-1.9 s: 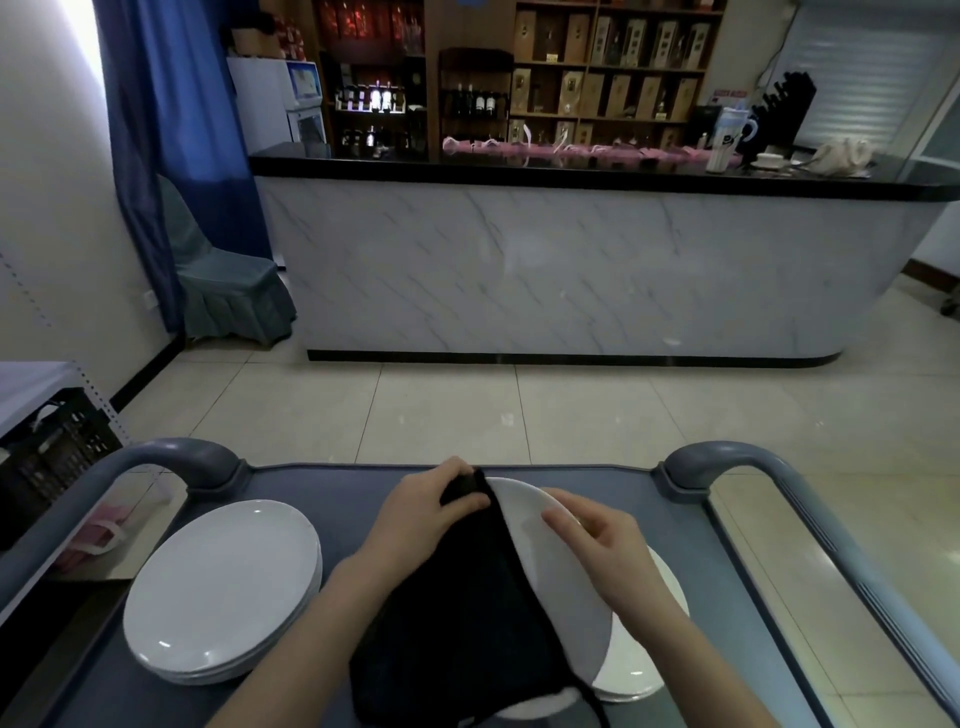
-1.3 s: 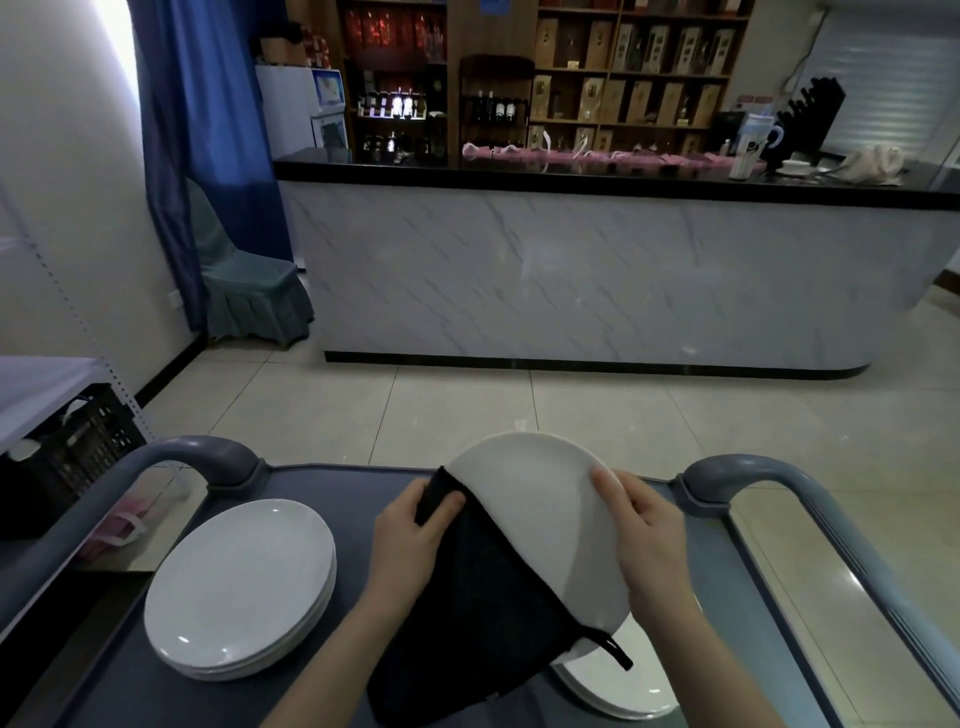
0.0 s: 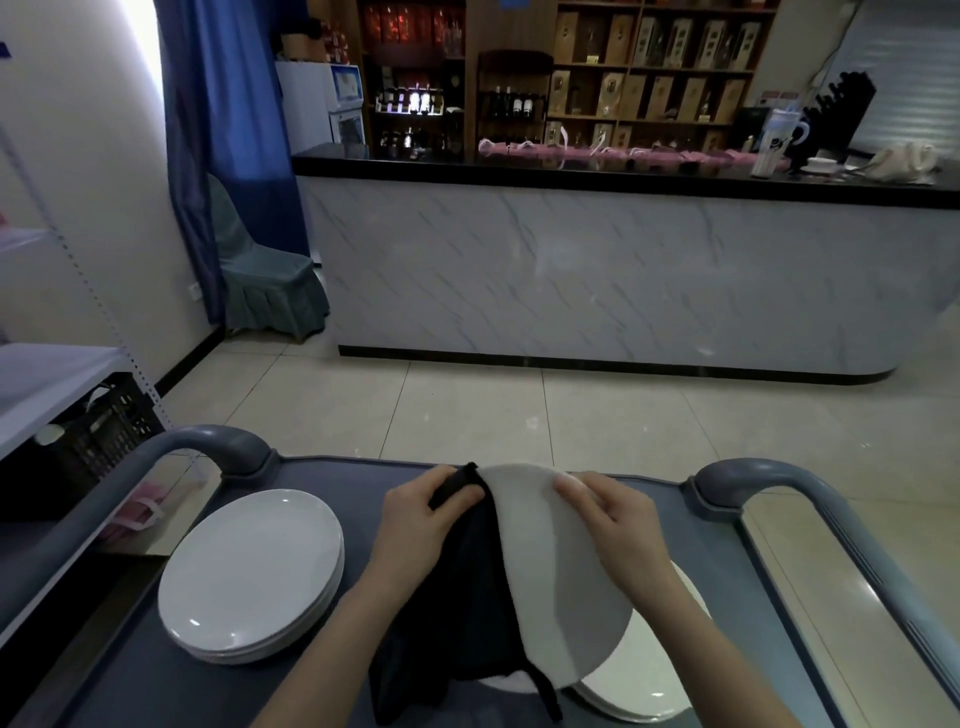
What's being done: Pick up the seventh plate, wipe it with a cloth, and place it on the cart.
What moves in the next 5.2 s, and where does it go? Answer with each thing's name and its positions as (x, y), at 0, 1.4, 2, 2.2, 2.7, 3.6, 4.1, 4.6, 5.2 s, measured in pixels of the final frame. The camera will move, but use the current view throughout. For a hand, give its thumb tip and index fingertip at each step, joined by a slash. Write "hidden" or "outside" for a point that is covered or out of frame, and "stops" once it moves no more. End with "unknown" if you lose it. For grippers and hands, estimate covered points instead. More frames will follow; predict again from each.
round white plate: (528, 576) (522, 581) (537, 595) (520, 540) (531, 608) (507, 545) (523, 602) (521, 583) (508, 555)
black cloth: (451, 605) (447, 609) (459, 623) (450, 605) (446, 619) (441, 607) (439, 624) (446, 619) (430, 614)
left hand: (476, 488)/(474, 500) (470, 491)/(460, 503) (493, 508)/(481, 518) (442, 486)/(445, 504) (492, 510)/(486, 522) (440, 482)/(431, 509) (482, 510)/(476, 524) (465, 498)/(454, 515) (431, 489)/(432, 507)
right hand: (559, 478)/(560, 511) (548, 483)/(545, 508) (539, 494)/(546, 522) (590, 474)/(591, 519) (528, 503)/(549, 540) (578, 478)/(580, 529) (516, 497)/(517, 517) (538, 483)/(542, 509) (558, 479)/(555, 487)

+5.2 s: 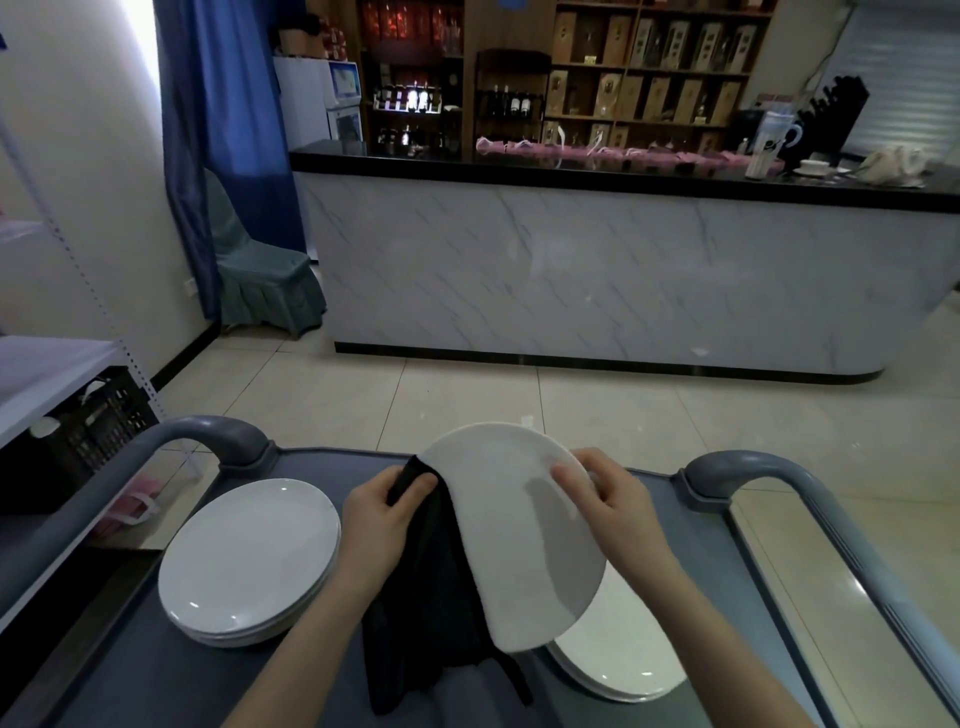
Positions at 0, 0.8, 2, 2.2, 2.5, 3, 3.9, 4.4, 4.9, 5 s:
round white plate: (502, 537) (518, 563) (504, 531) (511, 553) (507, 591) (509, 568) (510, 603) (491, 492) (467, 498) (471, 502)
black cloth: (426, 594) (441, 599) (442, 602) (437, 606) (435, 608) (431, 607) (440, 613) (465, 582) (429, 584) (429, 585)
left hand: (428, 475)/(428, 492) (459, 479)/(457, 491) (426, 487)/(426, 514) (443, 486)/(435, 503) (465, 497)/(456, 509) (452, 490)/(451, 502) (489, 511)/(476, 517) (427, 490)/(420, 499) (375, 486)/(398, 508) (375, 485)/(399, 508)
right hand: (551, 464)/(548, 472) (552, 477)/(555, 503) (569, 472)/(563, 510) (559, 482)/(558, 507) (532, 495)/(555, 536) (550, 481)/(545, 488) (510, 498)/(517, 522) (577, 470)/(551, 485) (507, 575)/(499, 539) (509, 576)/(490, 545)

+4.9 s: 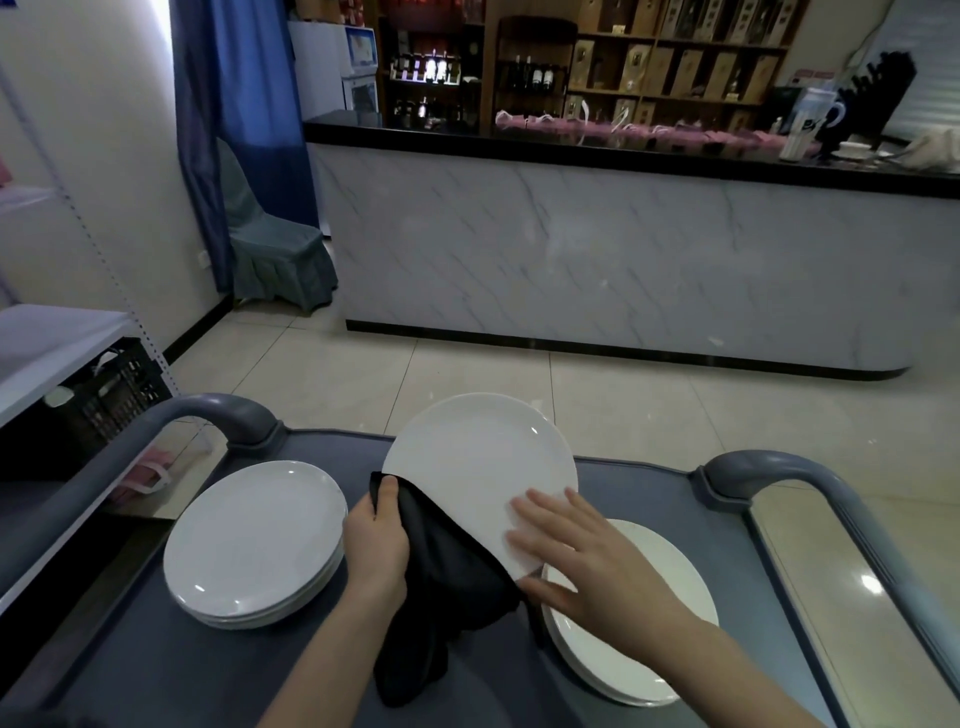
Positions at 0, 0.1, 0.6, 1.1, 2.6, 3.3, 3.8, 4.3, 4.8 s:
round white plate: (480, 492) (483, 496) (492, 503) (526, 507) (554, 489) (587, 498) (509, 504) (398, 549) (297, 519)
black cloth: (438, 581) (438, 581) (426, 570) (444, 499) (454, 558) (448, 597) (454, 622) stops
left hand: (384, 475)/(408, 498) (385, 475)/(409, 499) (373, 476)/(388, 494) (496, 517)/(501, 462) (505, 526)/(506, 473) (534, 576)/(510, 504) (423, 539)/(422, 512) (320, 554)/(338, 540) (202, 537)/(215, 500)
right hand: (520, 576)/(512, 537) (522, 576)/(503, 543) (527, 535)/(507, 527) (559, 515)/(539, 506) (596, 502)/(575, 492) (636, 513)/(614, 498) (537, 534)/(526, 538) (429, 619)/(396, 593) (375, 518)/(378, 498)

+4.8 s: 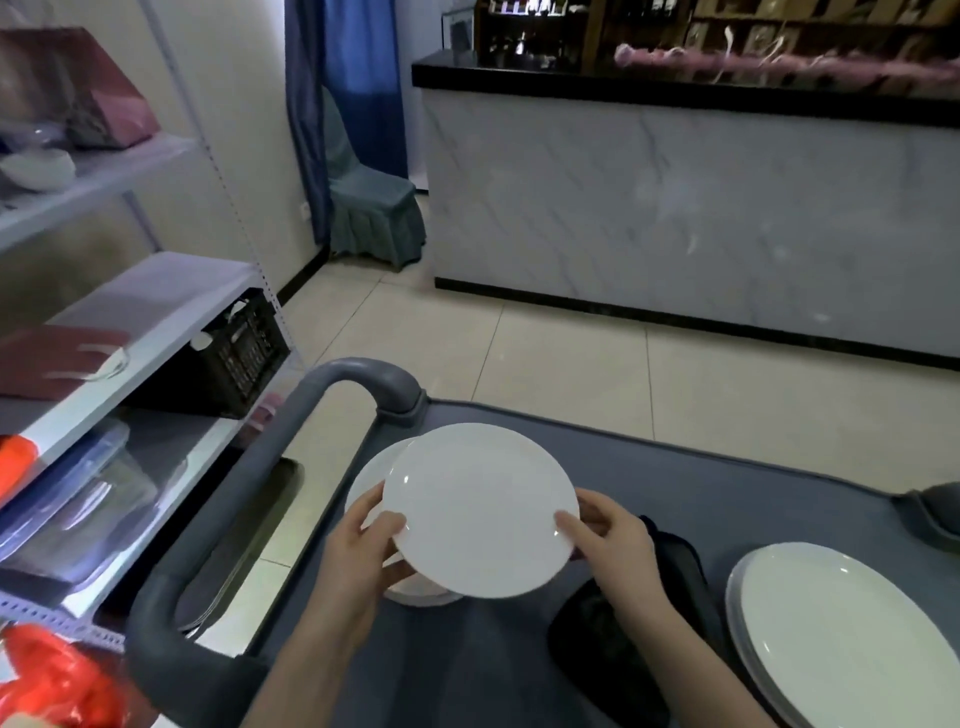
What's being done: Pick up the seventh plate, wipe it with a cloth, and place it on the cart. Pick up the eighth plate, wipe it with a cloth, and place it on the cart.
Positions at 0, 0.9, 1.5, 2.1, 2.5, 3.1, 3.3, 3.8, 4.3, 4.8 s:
round white plate: (480, 509) (422, 513) stops
round white plate: (858, 654) (858, 654) (858, 654) (858, 654) (844, 656) (849, 628) (818, 622) (788, 636) (768, 623) (730, 594)
black cloth: (633, 630) (633, 630) (633, 630) (633, 630) (633, 630) (633, 630) (633, 630) (629, 651) (628, 623) (671, 607)
left hand: (399, 522)/(402, 481) (340, 520)/(344, 488) (363, 504)/(367, 476) (773, 614)/(765, 586) (759, 625)/(749, 591) (754, 618)/(749, 573) (720, 598)/(723, 573) (657, 572)/(629, 537) (624, 519)/(626, 519) (746, 546)/(748, 520)
right hand: (561, 518)/(560, 495) (495, 513)/(495, 489) (544, 524)/(539, 512) (929, 668)/(929, 634) (938, 695)/(931, 647) (921, 626)/(921, 586) (903, 610)/(889, 575) (898, 624)/(882, 596) (874, 607)/(864, 576) (822, 560)/(815, 542)

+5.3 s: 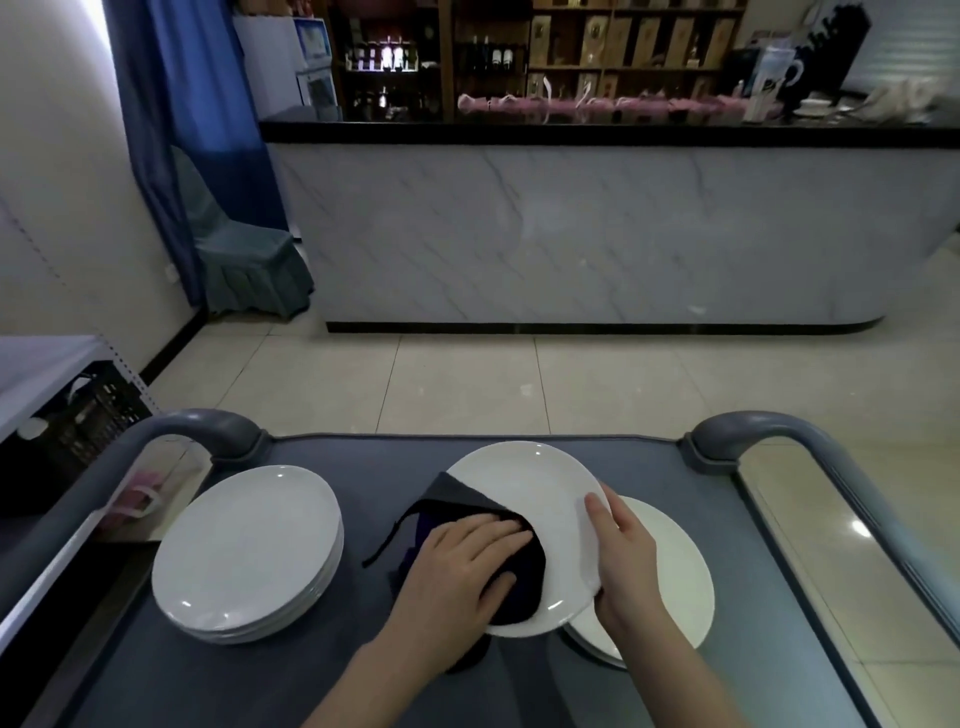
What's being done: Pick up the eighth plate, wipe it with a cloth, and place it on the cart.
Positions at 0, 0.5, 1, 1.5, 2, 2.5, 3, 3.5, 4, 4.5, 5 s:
round white plate: (516, 537) (511, 542) (542, 519) (511, 542) (524, 513) (499, 582) (522, 577) (520, 576) (502, 519) (510, 579) (523, 605)
black cloth: (465, 552) (458, 539) (476, 558) (444, 526) (465, 562) (451, 543) (423, 590) (412, 590) (412, 592) (417, 589) (425, 588)
left hand: (509, 585)/(530, 543) (552, 532)/(568, 475) (548, 595)/(575, 539) (517, 511)/(521, 457) (560, 585)/(583, 520) (497, 502)/(492, 447) (488, 500)/(475, 502) (472, 501)/(451, 508) (423, 484)/(425, 504) (453, 493)/(442, 515) (500, 510)/(483, 512)
right hand: (589, 498)/(578, 479) (584, 502)/(565, 494) (621, 484)/(612, 472) (587, 496)/(576, 476) (602, 478)/(584, 467) (541, 508)/(515, 483) (530, 482)/(525, 501) (542, 475)/(545, 500) (569, 456)/(556, 472) (537, 471)/(526, 493) (522, 491)/(518, 515)

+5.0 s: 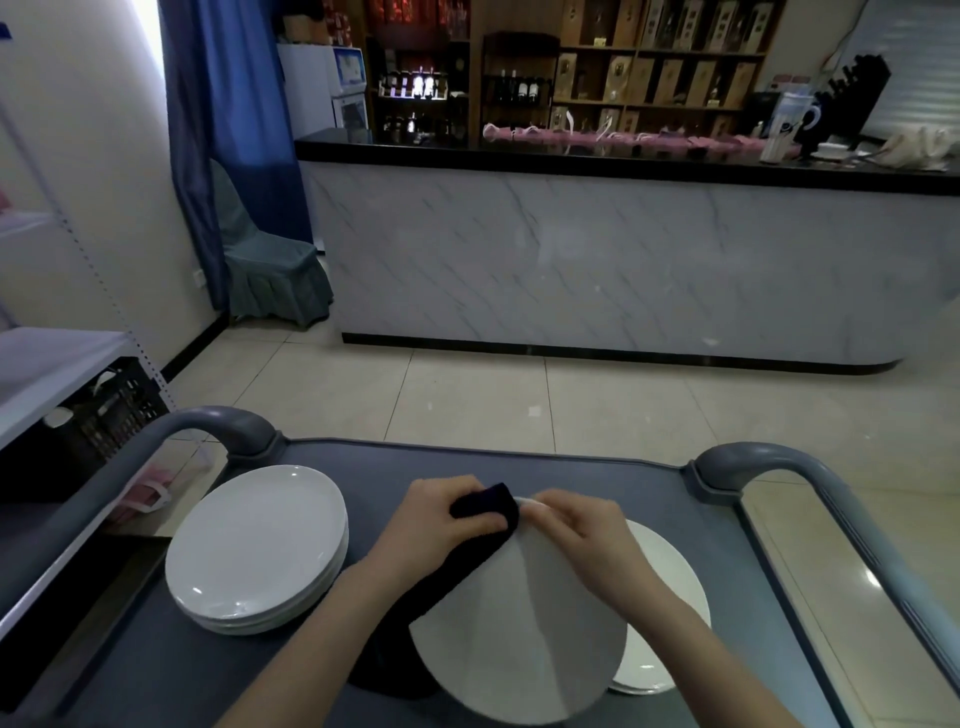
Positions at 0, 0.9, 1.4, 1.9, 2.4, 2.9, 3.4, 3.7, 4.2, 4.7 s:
round white plate: (519, 611) (514, 615) (521, 568) (496, 537) (496, 610) (496, 596) (486, 527) (497, 578) (476, 553) (489, 543)
black cloth: (426, 588) (427, 600) (415, 598) (416, 595) (413, 591) (402, 598) (411, 601) (395, 589) (387, 600) (419, 599)
left hand: (502, 519)/(486, 519) (487, 527)/(468, 535) (462, 504)/(446, 516) (428, 500)/(423, 523) (455, 524)/(443, 535) (450, 514)/(428, 531) (417, 507)/(415, 527) (437, 507)/(426, 518) (402, 506)/(398, 530) (422, 518)/(420, 538)
right hand: (524, 501)/(519, 524) (515, 504)/(514, 533) (556, 473)/(555, 500) (573, 483)/(555, 510) (507, 497)/(504, 521) (533, 494)/(522, 513) (573, 485)/(550, 492) (534, 474)/(525, 496) (545, 487)/(536, 488) (566, 483)/(544, 500)

